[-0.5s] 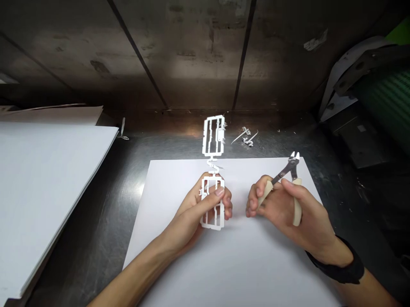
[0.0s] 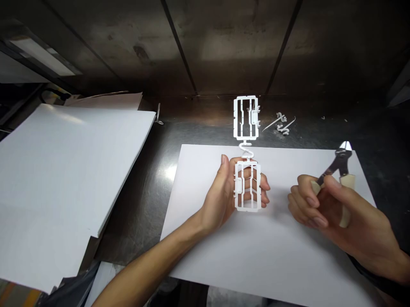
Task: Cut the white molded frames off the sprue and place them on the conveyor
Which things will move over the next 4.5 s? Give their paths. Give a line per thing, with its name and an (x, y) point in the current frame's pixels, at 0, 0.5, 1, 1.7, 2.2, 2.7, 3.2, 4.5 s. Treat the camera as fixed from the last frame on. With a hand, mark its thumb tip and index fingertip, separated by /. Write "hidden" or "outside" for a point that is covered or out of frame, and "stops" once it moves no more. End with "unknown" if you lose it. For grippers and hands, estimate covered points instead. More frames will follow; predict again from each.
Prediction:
white molded frame: (248, 186) (248, 186) (249, 188) (252, 195) (251, 183) (255, 185) (256, 188) (255, 190)
white molded frame: (246, 118) (240, 124) (244, 119) (267, 122) (306, 128) (319, 141) (322, 152) (318, 161)
cream-handled side cutters: (339, 172) (339, 173) (335, 173) (328, 178) (299, 193) (299, 197) (300, 199) (295, 207)
white S-shaped sprue: (247, 150) (243, 150) (246, 151) (259, 160) (274, 162) (281, 170) (284, 175) (282, 180)
left hand: (228, 150)/(254, 173) (228, 152)/(259, 175) (233, 151)/(256, 174) (243, 163)/(263, 182) (270, 177)/(270, 188) (270, 183)/(274, 200) (272, 190)/(276, 209) (272, 195)/(272, 210)
right hand: (321, 175)/(318, 211) (317, 176)/(328, 214) (312, 174)/(322, 211) (305, 179)/(311, 211) (284, 194)/(297, 205) (283, 200)/(293, 208) (279, 203)/(286, 214) (273, 205)/(273, 216)

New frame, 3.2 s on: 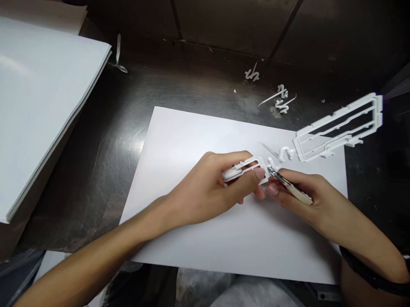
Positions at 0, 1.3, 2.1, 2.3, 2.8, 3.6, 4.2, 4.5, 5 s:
white molded frame: (245, 169) (244, 172) (239, 169) (238, 167) (212, 131) (217, 138) (232, 154) (234, 157) (234, 159)
white molded frame: (340, 128) (328, 141) (322, 143) (267, 130) (267, 130) (273, 154) (281, 175) (274, 173) (271, 174)
cream-handled side cutters: (288, 184) (284, 193) (275, 187) (276, 180) (286, 171) (279, 180) (319, 160) (317, 164) (324, 159)
white S-shaped sprue: (283, 155) (279, 161) (275, 160) (253, 140) (253, 140) (246, 149) (279, 130) (285, 128) (284, 130)
left hand: (265, 173)/(266, 195) (264, 179)/(260, 196) (256, 175)/(252, 192) (257, 173)/(253, 187) (239, 133)/(233, 118) (248, 142)/(235, 129) (270, 166)/(261, 149) (268, 176)/(262, 150) (264, 171)/(265, 151)
right hand: (266, 187)/(269, 199) (262, 190)/(256, 201) (261, 188)/(270, 202) (261, 179)/(276, 197) (270, 168)/(287, 186) (271, 173)/(272, 157) (286, 160)/(283, 169) (286, 166)/(281, 172) (287, 166)/(287, 177)

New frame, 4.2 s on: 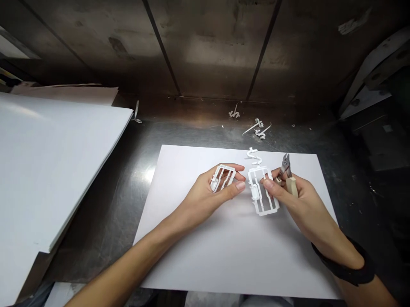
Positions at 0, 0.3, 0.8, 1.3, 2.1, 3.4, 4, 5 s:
white molded frame: (222, 178) (224, 180) (224, 182) (225, 184) (227, 189) (221, 182) (223, 185) (226, 190)
white molded frame: (263, 191) (255, 189) (253, 191) (254, 192) (252, 188) (234, 194) stops
cream-handled side cutters: (288, 177) (285, 180) (288, 176) (287, 175) (286, 176) (271, 200) (273, 205) (275, 201)
white S-shaped sprue: (254, 157) (255, 157) (255, 158) (254, 159) (253, 156) (257, 175) (261, 181) (264, 184)
left hand: (248, 185)/(244, 172) (249, 193)/(244, 173) (246, 189)/(247, 173) (249, 187)/(248, 174) (242, 173)/(251, 174) (243, 192)/(244, 185) (248, 197)/(246, 192) (247, 197)/(247, 189)
right hand: (263, 179)/(266, 185) (263, 184)/(263, 188) (264, 183)/(267, 192) (265, 184)/(269, 193) (263, 182)/(266, 192) (258, 202)/(270, 211) (254, 212)/(268, 222) (263, 201)/(269, 207)

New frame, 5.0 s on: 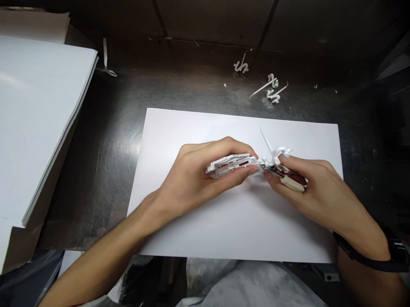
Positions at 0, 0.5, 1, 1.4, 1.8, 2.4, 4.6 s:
white molded frame: (227, 162) (228, 155) (230, 158) (226, 162) (226, 164) (227, 165) (236, 164)
white molded frame: (240, 169) (243, 165) (249, 170) (260, 171) (257, 168) (261, 165) (279, 173)
cream-handled side cutters: (284, 177) (280, 174) (287, 171) (308, 149) (300, 148) (310, 143) (355, 140)
white S-shaped sprue: (277, 155) (270, 149) (307, 130) stops
left hand: (255, 171)/(256, 162) (255, 165)/(251, 156) (261, 173)/(256, 158) (237, 135)/(250, 145) (233, 131)/(259, 142) (237, 141)/(242, 143) (241, 139)/(255, 139)
right hand: (270, 177)/(275, 182) (269, 175)/(285, 188) (261, 170)/(261, 177) (281, 153)/(285, 170) (277, 151)/(280, 168) (280, 149)/(285, 166) (308, 145)/(315, 165)

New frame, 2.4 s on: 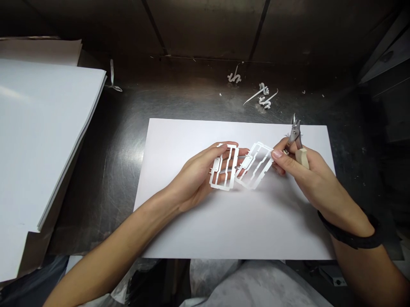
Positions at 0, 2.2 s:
white molded frame: (255, 165) (270, 171)
cream-handled side cutters: (297, 144) (331, 139)
left hand: (232, 144)/(237, 147) (235, 143)/(249, 143)
right hand: (271, 150)/(277, 165) (293, 146)/(301, 163)

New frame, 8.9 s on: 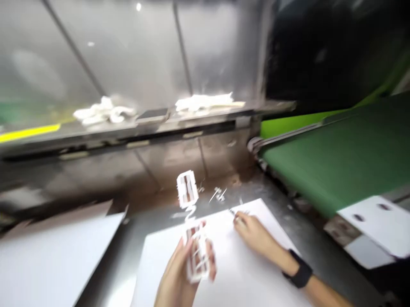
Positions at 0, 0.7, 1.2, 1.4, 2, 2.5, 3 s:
cream-handled side cutters: (238, 217) (239, 230) (238, 231) (239, 229) (234, 240) (237, 235) (236, 234)
pair of white frames on sprue: (192, 220) (192, 214) (194, 214) (194, 214) (201, 218) stops
left hand: (196, 236)/(204, 226) (187, 228)/(204, 216) (191, 229)/(207, 217) (191, 229)/(207, 216) (199, 231)/(213, 217) stops
right hand: (235, 222)/(235, 231) (228, 233)/(235, 242) (227, 233)/(231, 241) (228, 233)/(230, 240) (224, 249)/(223, 241) (227, 242)/(225, 241) (226, 248)/(225, 240)

